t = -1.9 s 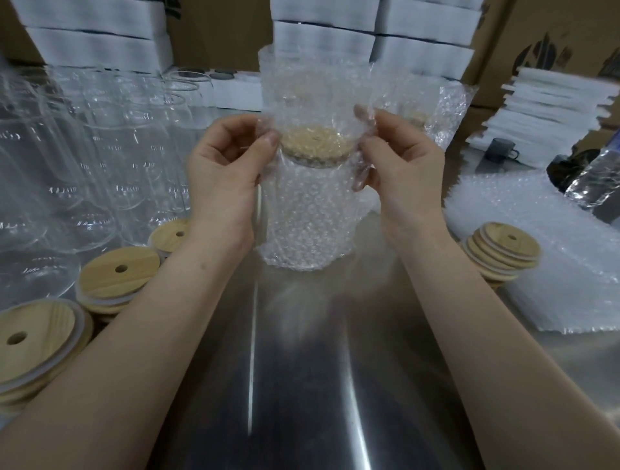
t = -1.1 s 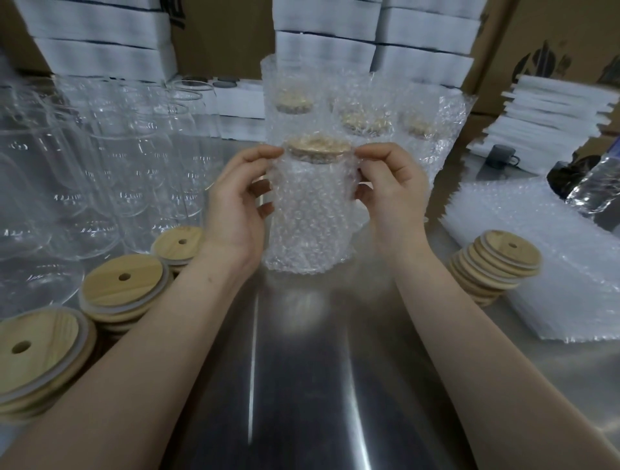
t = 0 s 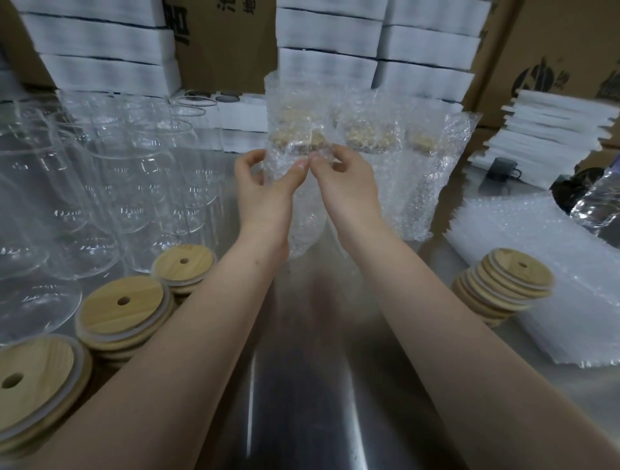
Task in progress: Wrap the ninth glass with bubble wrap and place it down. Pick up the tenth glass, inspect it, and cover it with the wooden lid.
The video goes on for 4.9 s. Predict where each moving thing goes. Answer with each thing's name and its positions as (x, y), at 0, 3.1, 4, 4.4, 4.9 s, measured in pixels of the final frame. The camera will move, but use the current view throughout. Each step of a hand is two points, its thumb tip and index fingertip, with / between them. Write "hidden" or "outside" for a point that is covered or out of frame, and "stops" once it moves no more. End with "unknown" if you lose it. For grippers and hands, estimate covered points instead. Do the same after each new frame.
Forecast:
clear drinking glass: (143, 207) (229, 139) (331, 229) (337, 226) (312, 212)
left hand: (306, 164)/(271, 152) (281, 221)/(290, 232) (264, 208)/(276, 216) (353, 256)/(314, 188) (308, 224)/(312, 188)
right hand: (313, 149)/(330, 142) (284, 116)/(297, 109) (361, 177)/(357, 163) (352, 177)/(370, 162) (336, 201)/(315, 201)

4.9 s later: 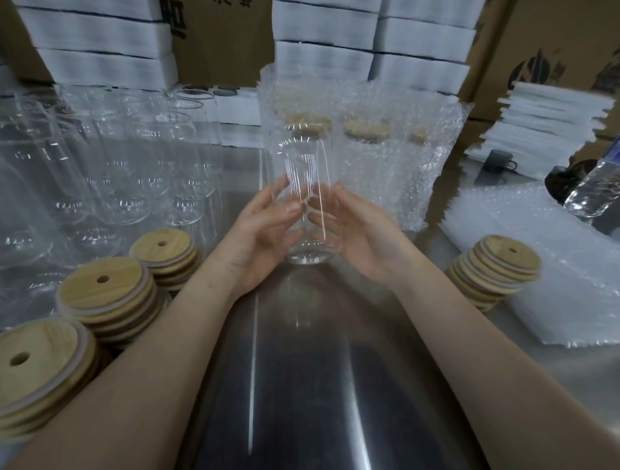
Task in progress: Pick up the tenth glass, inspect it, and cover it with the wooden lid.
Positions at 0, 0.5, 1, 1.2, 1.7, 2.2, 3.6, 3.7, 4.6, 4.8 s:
clear drinking glass: (308, 200) (318, 194) (303, 196) (295, 197) (316, 192) (300, 196) (299, 200) (305, 202) (309, 197) (313, 198)
left hand: (304, 212)/(308, 177) (288, 208)/(292, 178) (301, 198)/(298, 184) (283, 187)/(302, 185) (283, 178)/(289, 173) (305, 192)/(305, 185) (311, 205)/(306, 187) (314, 211)/(304, 181) (333, 242)/(296, 167) (333, 246)/(300, 169)
right hand: (331, 189)/(310, 190) (319, 201)/(322, 172) (332, 184)/(326, 160) (322, 192)/(320, 169) (315, 195)/(330, 167) (332, 185)/(327, 157) (356, 169)/(329, 167) (355, 164)/(329, 165) (344, 173)/(333, 170) (343, 171)/(339, 173)

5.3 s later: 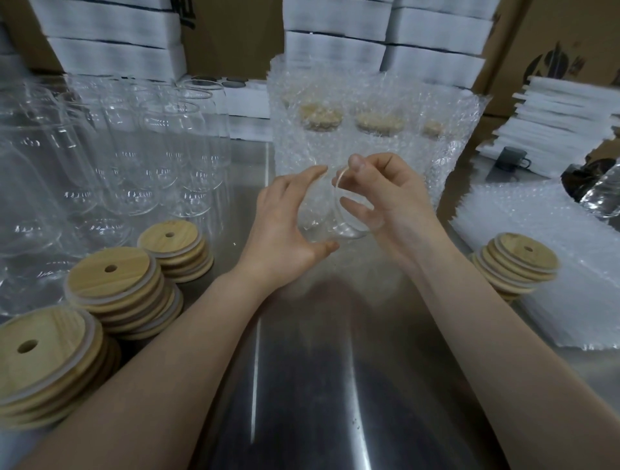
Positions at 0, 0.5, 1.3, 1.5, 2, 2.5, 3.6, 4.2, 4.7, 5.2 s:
clear drinking glass: (334, 202) (337, 196) (336, 203) (328, 193) (278, 178) (301, 186) (297, 187) (291, 185) (336, 191) (340, 194)
left hand: (339, 245)/(323, 166) (338, 243)/(320, 161) (335, 248)/(320, 173) (342, 236)/(310, 163) (249, 151)/(296, 181) (269, 159)/(333, 188) (254, 162)/(326, 183) (248, 162)/(306, 190) (355, 198)/(326, 172) (340, 189)/(327, 189)
right hand: (352, 161)/(359, 171) (336, 209)/(344, 164) (369, 168)/(346, 165) (380, 145)/(348, 149) (291, 228)/(313, 147) (294, 198)/(328, 165) (290, 211)/(333, 167) (343, 165)/(327, 168) (370, 164)/(352, 152) (386, 158)/(337, 161)

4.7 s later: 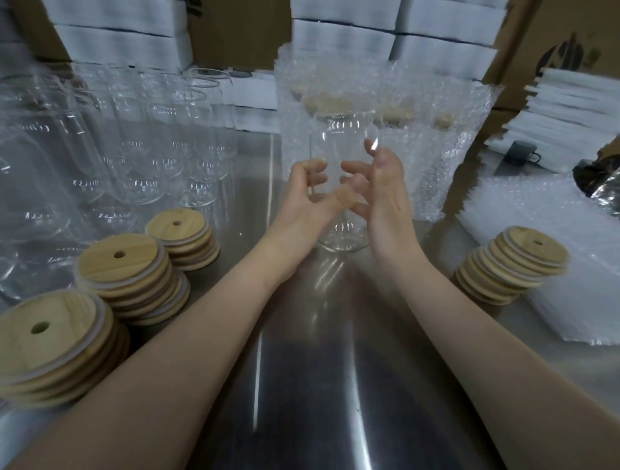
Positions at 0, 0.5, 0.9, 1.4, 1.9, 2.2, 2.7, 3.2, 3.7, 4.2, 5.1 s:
clear drinking glass: (344, 181) (348, 185) (366, 187) (359, 188) (363, 190) (357, 192) (363, 194) (357, 204) (312, 188) stops
round wooden lid with hole: (538, 245) (538, 245) (538, 245) (538, 245) (538, 245) (538, 245) (538, 245) (538, 245) (538, 245) (520, 255) (493, 249)
stack of wooden lids: (505, 269) (505, 269) (505, 269) (505, 269) (505, 269) (505, 269) (505, 269) (505, 269) (505, 269) (494, 276) (478, 269)
left hand: (363, 188)/(334, 162) (348, 179)/(335, 179) (355, 162)/(339, 165) (362, 180)/(355, 175) (327, 165)/(339, 168) (374, 178)/(335, 158) (366, 170)/(354, 173) (373, 209)/(351, 173) (336, 192)/(296, 155) stops
right hand: (379, 154)/(360, 142) (395, 149)/(345, 152) (412, 152)/(368, 155) (407, 150)/(352, 154) (408, 149)/(365, 150) (401, 144)/(358, 149) (397, 150)/(362, 168) (388, 175)/(363, 179) (408, 196)/(440, 195) (458, 281)/(450, 248) (440, 276)/(450, 258)

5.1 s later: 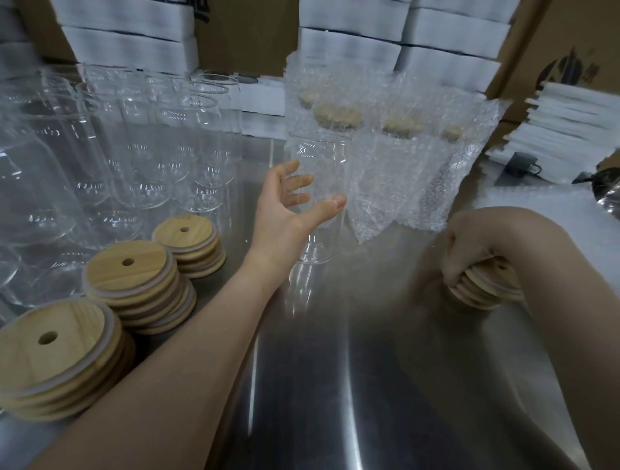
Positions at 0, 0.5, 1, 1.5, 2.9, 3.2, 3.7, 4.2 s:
clear drinking glass: (316, 198) (314, 197) (311, 196) (317, 196) (303, 189) stops
round wooden lid with hole: (500, 262) (460, 237) (411, 207) (380, 218) (380, 209) (382, 205) (381, 209) (377, 206)
left hand: (343, 200)/(302, 165) (340, 199)/(300, 164) (336, 198)/(298, 165) (346, 207)/(301, 162) (335, 198)/(279, 154) stops
right hand: (447, 287)/(456, 269) (426, 217)/(456, 227) (406, 143)/(401, 158) (396, 184)/(386, 184) (403, 184)/(368, 176) (362, 188)/(368, 176) (354, 196)/(364, 178) (378, 185)/(366, 181)

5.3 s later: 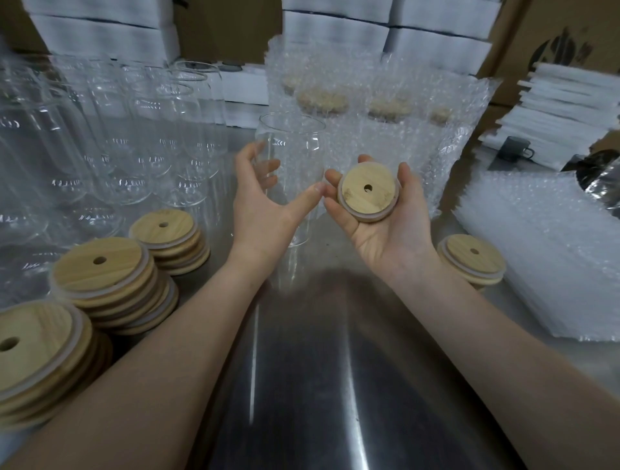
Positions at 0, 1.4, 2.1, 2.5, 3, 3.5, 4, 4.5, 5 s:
clear drinking glass: (289, 179) (290, 179) (291, 179) (290, 179) (291, 179) (306, 175) (332, 180) stops
round wooden lid with hole: (368, 191) (366, 192) (366, 185) (367, 190) (368, 172) (386, 166) (384, 151) (383, 153) (372, 150)
left hand: (323, 184)/(266, 142) (322, 184)/(266, 143) (324, 184)/(268, 143) (325, 186)/(267, 142) (324, 184)/(269, 143) (333, 193)/(275, 137) (348, 215)/(322, 133) (352, 218)/(331, 135) (352, 215)/(324, 135)
right hand: (393, 163)/(351, 160) (379, 166)/(362, 163) (347, 184)/(361, 157) (395, 167)/(362, 163) (350, 211)/(362, 143) (398, 145)/(372, 145) (375, 155)/(378, 114) (377, 156)/(375, 117) (372, 155)/(370, 116)

